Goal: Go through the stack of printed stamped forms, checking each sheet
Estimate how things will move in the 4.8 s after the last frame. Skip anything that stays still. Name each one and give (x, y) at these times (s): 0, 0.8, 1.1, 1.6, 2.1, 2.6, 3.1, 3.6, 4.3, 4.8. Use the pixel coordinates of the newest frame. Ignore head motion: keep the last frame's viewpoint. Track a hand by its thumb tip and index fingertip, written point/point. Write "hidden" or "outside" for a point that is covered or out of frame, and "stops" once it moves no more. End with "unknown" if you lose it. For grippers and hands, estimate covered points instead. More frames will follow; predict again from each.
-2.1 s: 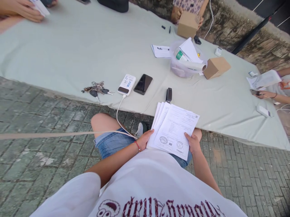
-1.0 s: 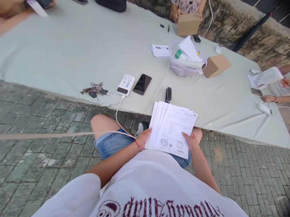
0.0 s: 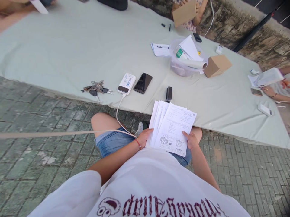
stack of printed stamped forms: (173, 128) (174, 128) (172, 128) (169, 127) (169, 126) (167, 126) (166, 124) (183, 110) (184, 105) (185, 107)
left hand: (155, 129)/(157, 130) (156, 129)/(156, 129) (156, 130)/(157, 128) (155, 128)/(156, 128) (155, 129)/(155, 128) (157, 130)/(157, 128) (160, 135)/(160, 131) (170, 117)/(168, 113) (170, 111)/(169, 102) unknown
right hand: (183, 131)/(182, 128) (186, 131)/(186, 129) (182, 129)/(182, 127) (184, 129)/(185, 129) (184, 128)/(184, 129) (180, 127)/(182, 127) (173, 130)/(170, 126) (185, 121)/(186, 116) (182, 112)/(185, 103) (187, 115)/(186, 109)

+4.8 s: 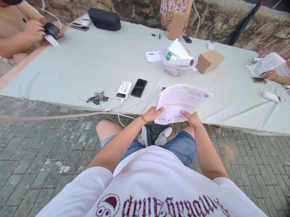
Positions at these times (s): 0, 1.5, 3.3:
stack of printed stamped forms: (180, 104) (171, 126) (174, 117)
right hand: (182, 111)/(182, 106) (184, 124)/(183, 127) (186, 117)/(185, 118)

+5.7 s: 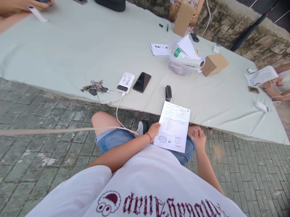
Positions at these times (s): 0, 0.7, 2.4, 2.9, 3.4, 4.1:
right hand: (195, 128)/(194, 128) (182, 131)/(181, 128) (179, 129)/(178, 127) (181, 127)/(180, 126) (181, 126)/(179, 126) (183, 129)/(182, 128)

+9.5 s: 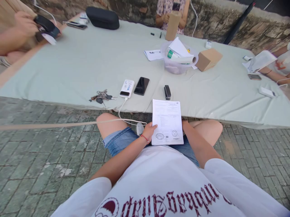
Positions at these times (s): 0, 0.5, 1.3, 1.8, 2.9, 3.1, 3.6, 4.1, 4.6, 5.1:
stack of printed stamped forms: (167, 122) (167, 122) (170, 121) (171, 122) (172, 123) (172, 123) (169, 118) (168, 117) (169, 116) (165, 116)
left hand: (160, 125)/(159, 124) (160, 125)/(159, 124) (163, 124)/(160, 123) (165, 126)/(162, 124) (164, 124)/(162, 123) (164, 124)/(163, 123) (159, 119)/(160, 119) (154, 115)/(156, 117) (156, 119)/(154, 119) (151, 118)/(152, 119)

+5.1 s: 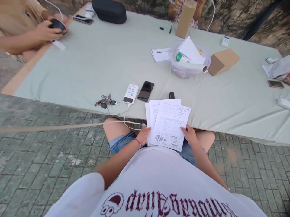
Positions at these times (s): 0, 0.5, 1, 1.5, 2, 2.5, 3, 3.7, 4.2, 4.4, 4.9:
stack of printed stamped forms: (168, 124) (166, 124) (171, 125) (168, 124) (168, 124) (167, 124) (167, 124) (174, 119) (166, 123) (168, 122) (160, 122)
right hand: (181, 127)/(180, 126) (180, 127)/(179, 125) (185, 127)/(185, 123) (181, 126)/(180, 123) (181, 126)/(181, 122) (178, 126)/(179, 123) (178, 126)/(178, 123) (190, 122)/(190, 118) (180, 123)/(180, 122) (183, 121)/(182, 120) (171, 119)/(171, 119)

